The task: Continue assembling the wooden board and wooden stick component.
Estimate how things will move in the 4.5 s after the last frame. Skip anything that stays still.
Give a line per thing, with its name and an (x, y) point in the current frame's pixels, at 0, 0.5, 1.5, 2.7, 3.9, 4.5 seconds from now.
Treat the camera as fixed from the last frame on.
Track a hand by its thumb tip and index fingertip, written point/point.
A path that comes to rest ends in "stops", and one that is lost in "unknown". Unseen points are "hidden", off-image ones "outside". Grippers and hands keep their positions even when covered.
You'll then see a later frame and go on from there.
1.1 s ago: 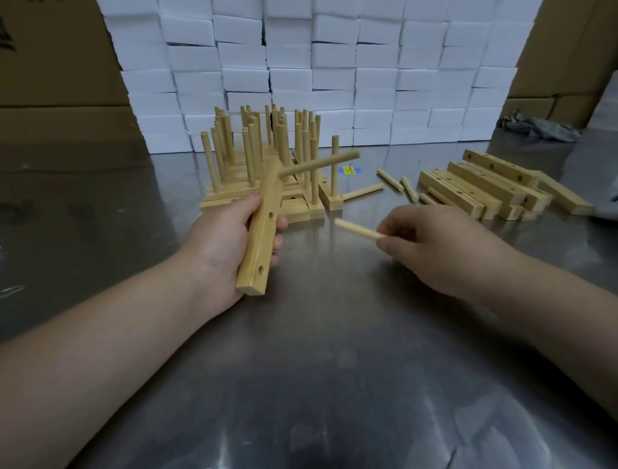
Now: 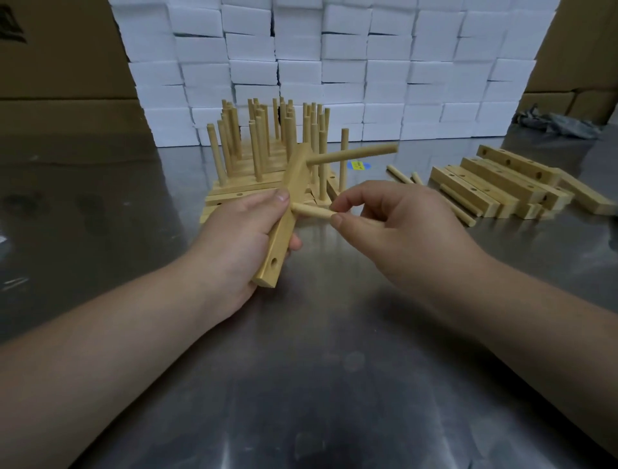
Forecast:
wooden bar with holes and one fitted peg: (287, 213) (298, 210) (296, 212) (286, 208) (272, 198) (274, 194)
round wooden stick: (330, 215) (346, 216) (347, 213) (320, 174) (326, 191) (328, 188)
round wooden stick: hidden hidden hidden (383, 164) (311, 243) (318, 254)
left hand: (286, 190)/(310, 195) (289, 201)/(326, 184) (300, 198)/(323, 181) (280, 195)/(294, 191) (265, 183)/(283, 191) (266, 178)/(285, 196)
right hand: (326, 212)/(329, 220) (324, 219)/(316, 212) (342, 175)/(331, 193) (392, 162)/(395, 163) (305, 241)/(298, 240) (293, 263)/(280, 253)

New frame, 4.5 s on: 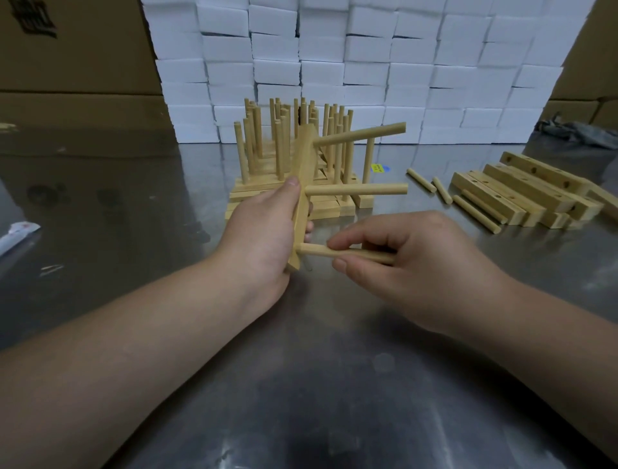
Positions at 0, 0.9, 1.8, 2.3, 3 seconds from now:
wooden bar with holes and one fitted peg: (302, 193) (304, 192) (284, 182) (298, 193) (418, 104)
round wooden stick: (356, 190) (363, 195) (339, 152) (328, 138) (472, 46)
round wooden stick: (350, 254) (343, 259) (350, 219) (367, 181) (503, 102)
left hand: (295, 178)/(314, 196) (297, 173)/(322, 189) (275, 157)/(296, 176) (295, 171)/(317, 191) (312, 177)/(335, 193)
right hand: (325, 263)/(311, 252) (316, 257)/(297, 239) (365, 192)/(339, 194) (325, 242)/(307, 224) (434, 151)/(432, 139)

